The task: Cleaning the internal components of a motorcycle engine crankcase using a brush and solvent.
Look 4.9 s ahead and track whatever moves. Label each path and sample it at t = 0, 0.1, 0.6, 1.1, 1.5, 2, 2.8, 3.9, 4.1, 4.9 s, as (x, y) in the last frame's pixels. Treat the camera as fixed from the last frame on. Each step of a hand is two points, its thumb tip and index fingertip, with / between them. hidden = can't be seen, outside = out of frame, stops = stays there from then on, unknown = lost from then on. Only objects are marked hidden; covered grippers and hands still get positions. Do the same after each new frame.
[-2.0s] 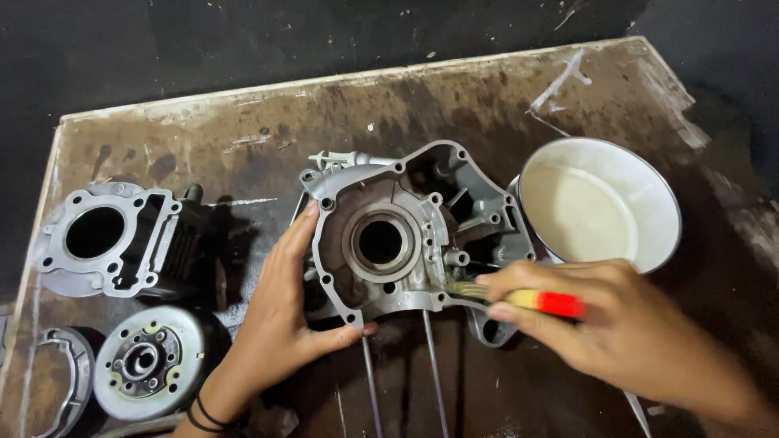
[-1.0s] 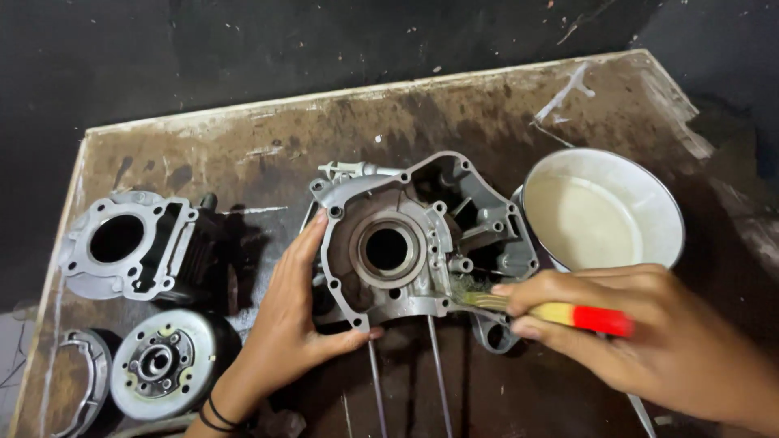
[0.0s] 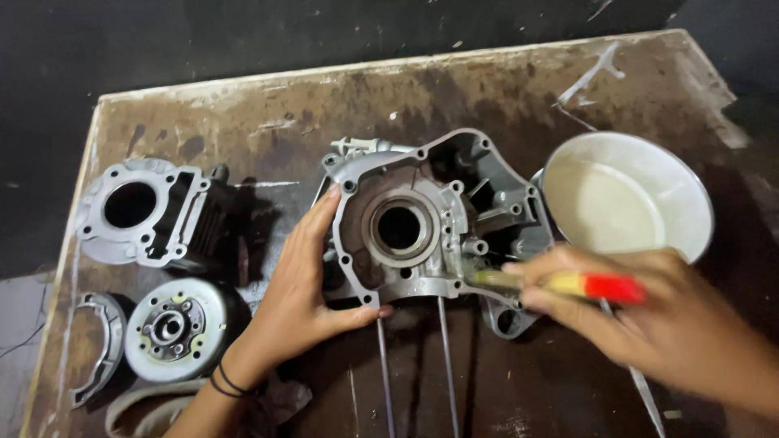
yellow paintbrush with red handle tip: (550, 281) (545, 275) (568, 316) (540, 312) (516, 290) (556, 298) (567, 293) (570, 313) (565, 298) (573, 304)
right hand: (547, 322)/(527, 294) (534, 288)/(527, 276) (557, 338)/(554, 303) (526, 333)/(520, 298) (503, 325)/(502, 307) (556, 317)/(546, 299) (559, 317)/(548, 297) (562, 333)/(546, 302) (559, 329)/(542, 295) (562, 324)/(544, 297)

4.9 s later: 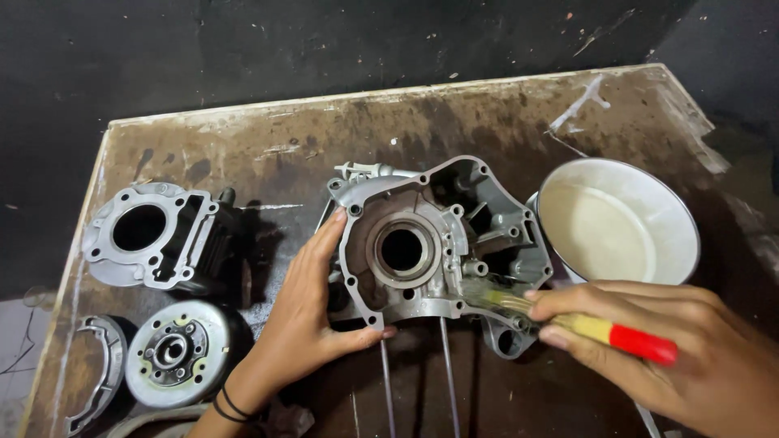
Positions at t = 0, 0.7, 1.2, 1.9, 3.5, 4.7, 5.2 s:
yellow paintbrush with red handle tip: (567, 320) (563, 313) (560, 323) (532, 308) (712, 201) (503, 184) (529, 181)
right hand: (558, 340)/(540, 313) (566, 338)/(542, 312) (539, 343)/(530, 314) (534, 340)/(522, 316) (710, 222)/(704, 221) (491, 191)/(491, 186) (509, 190)/(502, 181)

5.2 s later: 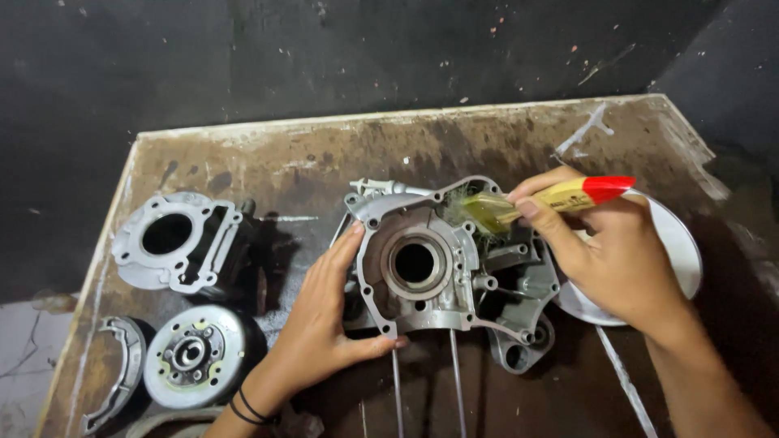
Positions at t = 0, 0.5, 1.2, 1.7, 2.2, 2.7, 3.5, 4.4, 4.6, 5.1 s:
yellow paintbrush with red handle tip: (540, 201) (535, 214) (503, 211) (500, 229) (516, 220) (537, 213) (515, 215) (515, 210) (530, 206) (525, 205)
right hand: (522, 209)/(514, 200) (517, 231)/(512, 217) (492, 221)/(485, 213) (491, 239)/(481, 218) (510, 223)/(508, 200) (524, 217)/(520, 203) (503, 227)/(493, 215) (504, 213)/(499, 207) (507, 217)/(501, 207) (500, 223)/(493, 216)

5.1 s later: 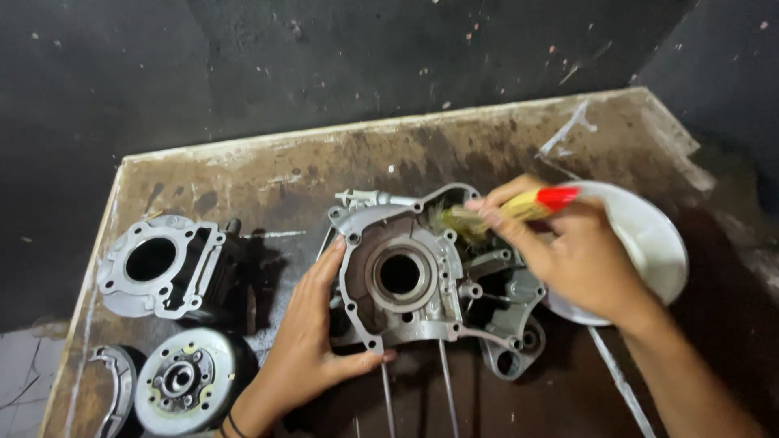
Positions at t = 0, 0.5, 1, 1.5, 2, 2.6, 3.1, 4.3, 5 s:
yellow paintbrush with red handle tip: (506, 209) (496, 216) (502, 227) (489, 251) (512, 206) (504, 240) (496, 245) (484, 268) (482, 290)
right hand: (482, 229)/(476, 221) (479, 222)/(477, 216) (492, 238)/(486, 223) (489, 275)/(471, 253) (493, 217)/(479, 201) (457, 243)/(442, 230) (449, 252)/(435, 238) (446, 308)/(438, 246) (462, 340)/(463, 317)

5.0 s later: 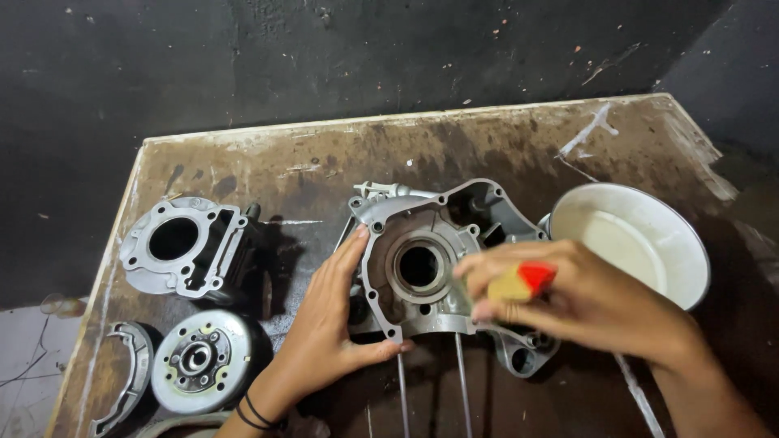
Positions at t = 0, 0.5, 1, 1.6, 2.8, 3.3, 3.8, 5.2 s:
yellow paintbrush with red handle tip: (502, 286) (501, 297) (508, 252) (500, 252) (508, 262) (511, 302) (483, 293) (469, 309)
right hand: (480, 334)/(480, 312) (479, 301)/(482, 294) (484, 283)/(480, 275) (472, 273)/(467, 265) (478, 300)/(476, 294) (482, 319)/(499, 323) (485, 292)/(458, 265) (472, 338)/(443, 307)

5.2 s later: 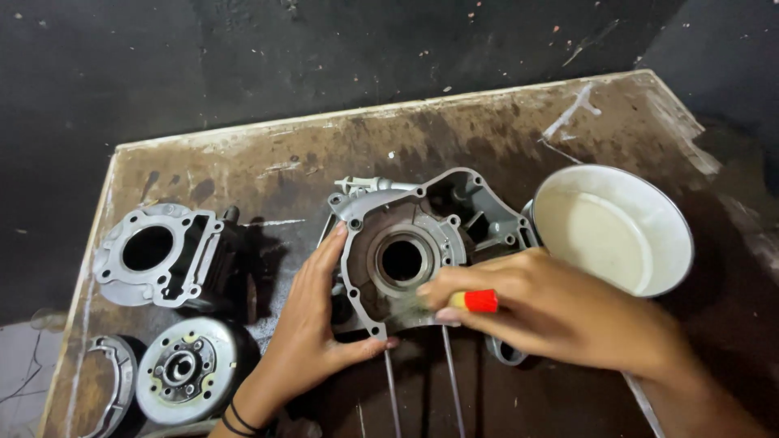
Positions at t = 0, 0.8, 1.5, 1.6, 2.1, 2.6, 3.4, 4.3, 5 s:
yellow paintbrush with red handle tip: (448, 301) (464, 302) (440, 318) (437, 315) (433, 361) (443, 334) (435, 364) (454, 287) (472, 276)
right hand: (452, 330)/(421, 300) (495, 336)/(438, 299) (439, 340)/(420, 309) (435, 343)/(419, 318) (453, 372)/(412, 345) (437, 361)/(416, 333) (444, 373)/(411, 351) (439, 310)/(432, 300) (454, 287)/(442, 282)

